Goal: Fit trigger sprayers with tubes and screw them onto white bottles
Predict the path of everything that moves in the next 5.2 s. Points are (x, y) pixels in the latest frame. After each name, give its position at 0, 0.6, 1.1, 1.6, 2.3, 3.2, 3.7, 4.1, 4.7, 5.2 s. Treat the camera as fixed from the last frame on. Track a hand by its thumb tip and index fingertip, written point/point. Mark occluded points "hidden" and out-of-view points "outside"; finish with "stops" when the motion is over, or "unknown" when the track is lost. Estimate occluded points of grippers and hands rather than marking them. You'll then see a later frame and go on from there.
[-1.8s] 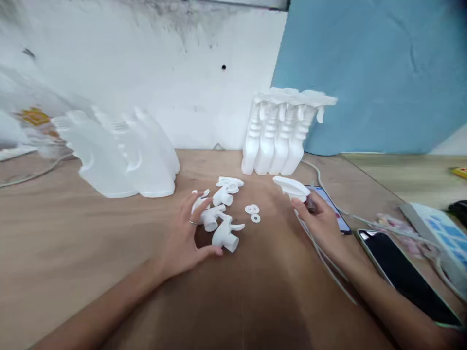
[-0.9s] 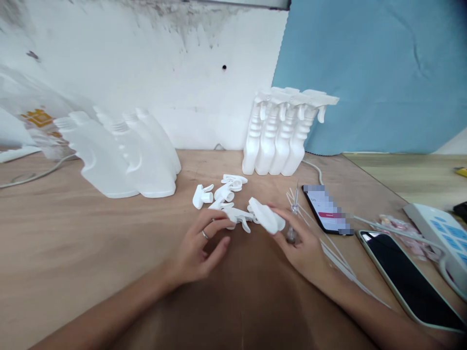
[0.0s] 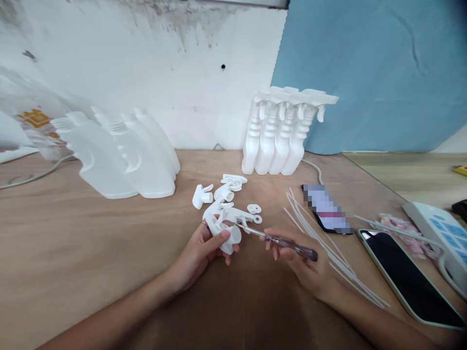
clear-handled screwdriver: (281, 243) (277, 257) (276, 255) (273, 253) (282, 272) (268, 245) (269, 234) (285, 214) (283, 215) (283, 218)
white trigger sprayer head: (225, 234) (223, 238) (223, 237) (225, 254) (223, 252) (216, 250) (221, 250) (227, 249) (227, 245) (227, 239)
small white ring gasket: hidden hidden hidden hidden hidden (224, 253) (243, 236) (256, 209) stops
left hand: (300, 230)/(299, 227) (296, 228)/(296, 226) (296, 228)/(295, 227) (299, 247)/(300, 239) (299, 240)/(298, 238) (293, 235)/(296, 238) (299, 235)/(298, 236) (305, 256)/(305, 227) (298, 236)/(303, 221) (328, 158)/(313, 143)
right hand: (352, 249)/(337, 232) (343, 259)/(329, 249) (341, 259)/(326, 248) (345, 247)/(331, 254) (342, 268)/(326, 269) (344, 234)/(331, 241) (352, 225)/(337, 227) (352, 208)/(346, 207) (350, 212)/(344, 209) (350, 213)/(341, 212)

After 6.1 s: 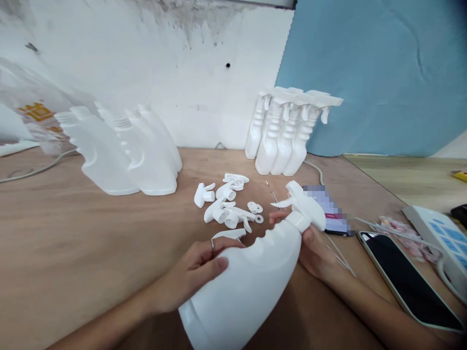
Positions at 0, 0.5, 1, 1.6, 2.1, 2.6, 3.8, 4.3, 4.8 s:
clear-handled screwdriver: (274, 197) (279, 195) (285, 189) (272, 194) (275, 194) (312, 204) (302, 194) (314, 195) (325, 195)
white plastic bottle: (244, 284) (245, 283) (245, 280) (239, 284) (243, 280) (241, 281) (195, 215) (191, 206) (189, 197)
white trigger sprayer head: (304, 207) (302, 208) (304, 205) (298, 210) (296, 203) (329, 179) (306, 186) (305, 188) (312, 181)
thin white dip tube: hidden hidden hidden hidden hidden (309, 209) (328, 265) (328, 266) (317, 258)
left hand: (301, 260)/(315, 251) (299, 258)/(311, 251) (297, 258)/(307, 249) (301, 255)/(310, 255) (302, 254)/(313, 252) (300, 253)/(310, 254) (252, 195)/(261, 194) (244, 196)/(250, 190) (240, 194)/(244, 187)
right hand: (374, 231)/(346, 217) (368, 229)/(355, 214) (370, 227)/(355, 210) (365, 234)/(350, 213) (367, 221)/(351, 209) (404, 190)/(391, 184) (386, 197)/(384, 194) (387, 194)/(393, 201) (391, 190)/(401, 205)

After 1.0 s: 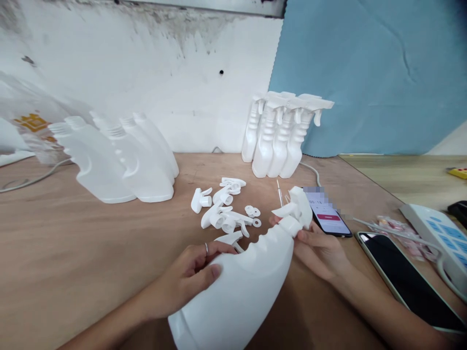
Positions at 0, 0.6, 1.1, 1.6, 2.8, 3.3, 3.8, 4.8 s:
clear-handled screwdriver: (280, 194) (267, 199) (271, 199) (308, 208) (299, 198) (310, 198) (322, 198) (313, 211)
white plastic bottle: (237, 292) (230, 296) (235, 292) (233, 293) (188, 225) (185, 215) (182, 206) (100, 198)
white trigger sprayer head: (297, 211) (291, 216) (289, 209) (324, 183) (302, 190) (301, 192) (307, 185) (288, 198)
thin white dip tube: hidden hidden hidden (305, 214) (327, 270) (327, 271) (315, 263) (339, 266)
left hand: (294, 265)/(304, 255) (297, 262)/(307, 261) (298, 260)/(310, 257) (296, 260)/(307, 259) (247, 201)/(257, 200) (239, 203)/(246, 196) (235, 201)/(240, 193) (175, 208)/(161, 203)
right hand: (366, 231)/(351, 214) (361, 238)/(346, 217) (363, 225)/(347, 212) (399, 192)/(386, 186) (383, 199)/(380, 196) (383, 196)/(390, 202) (386, 192)/(398, 206) (368, 205)/(362, 191)

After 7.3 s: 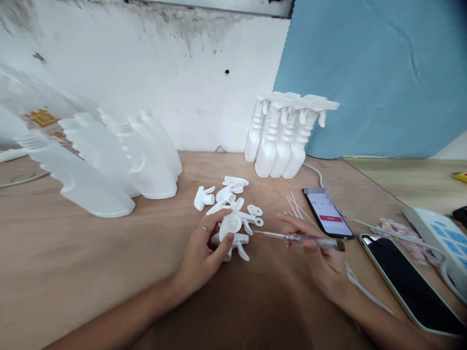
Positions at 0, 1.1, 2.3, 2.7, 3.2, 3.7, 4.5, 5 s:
clear-handled screwdriver: (301, 239) (297, 263) (290, 241) (286, 241) (283, 254) (300, 225) (308, 207) (278, 133)
white trigger sprayer head: (230, 226) (243, 235) (241, 233) (241, 232) (236, 228) (229, 225) (211, 215) (210, 217)
small white ring gasket: hidden (247, 238) (244, 234) (244, 232) (248, 218) (251, 216) hidden hidden
left hand: (300, 233)/(300, 214) (303, 244)/(316, 222) (298, 236)/(313, 219) (298, 234)/(312, 219) (296, 229)/(307, 217) (290, 224)/(294, 211) (266, 223)/(263, 216) (268, 232)/(263, 238)
right hand: (376, 241)/(353, 217) (359, 264)/(347, 255) (363, 238)/(355, 241) (361, 235)/(354, 239) (349, 261)/(335, 250) (361, 224)/(350, 216) (373, 202)/(358, 197) (338, 138)/(345, 133)

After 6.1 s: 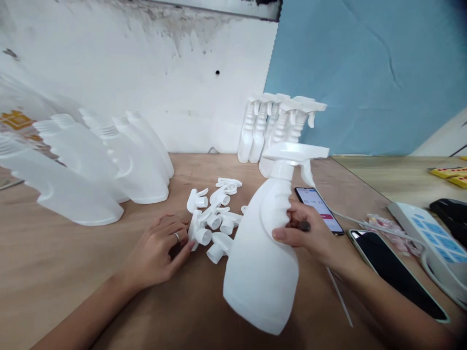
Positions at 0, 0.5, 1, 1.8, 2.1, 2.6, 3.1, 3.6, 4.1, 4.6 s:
clear-handled screwdriver: (301, 226) (256, 220) (278, 214) (275, 220) (279, 211) (277, 234) (353, 181) (317, 223) (306, 227) (313, 214)
white trigger sprayer head: (199, 229) hidden hidden hidden hidden hidden (186, 249) stops
white plastic bottle: (263, 261) (217, 251) (218, 248) (199, 239) (210, 223) (211, 232) (158, 197) (126, 188) (120, 184) (128, 184)
white trigger sprayer head: (293, 157) (266, 162) (289, 170) (294, 168) (300, 165) (305, 174) (397, 117) (295, 183) (294, 187) (308, 181)
thin white dip tube: hidden hidden hidden hidden hidden hidden (367, 214) (323, 264) (332, 271) (334, 276)
left hand: (259, 243)/(257, 248) (285, 313)/(270, 231) (281, 295)/(275, 234) unknown
right hand: (337, 232)/(340, 223) (298, 219)/(304, 215) (340, 184)/(337, 190) (354, 173)/(338, 172) (353, 167)/(341, 164) (359, 184)/(335, 165) (446, 123)/(449, 110) (368, 185)/(364, 193) (360, 192)/(360, 198) (371, 185)/(366, 183)

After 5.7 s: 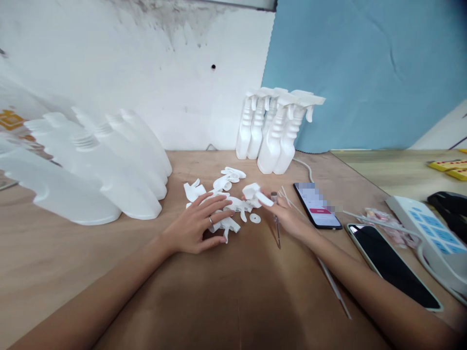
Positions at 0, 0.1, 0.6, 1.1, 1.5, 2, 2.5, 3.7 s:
clear-handled screwdriver: (277, 220) (274, 222) (294, 221) (266, 244) (279, 238) (275, 246) (278, 256) (265, 243)
white trigger sprayer head: (257, 195) (252, 204) (280, 200) (240, 242) (220, 250) (217, 248) (219, 256) (214, 257)
left hand: (295, 240)/(307, 211) (295, 241)/(309, 213) (293, 235)/(302, 214) (301, 247)/(306, 219) (292, 229)/(291, 225) (288, 222)/(293, 224) (297, 228)/(300, 234) (295, 226)/(300, 234)
right hand: (329, 198)/(318, 198) (325, 201)/(316, 200) (350, 197)/(340, 197) (317, 251)/(310, 236) (355, 202)/(336, 220) (340, 247)/(332, 241) (346, 258)/(339, 259) (346, 233)/(347, 238)

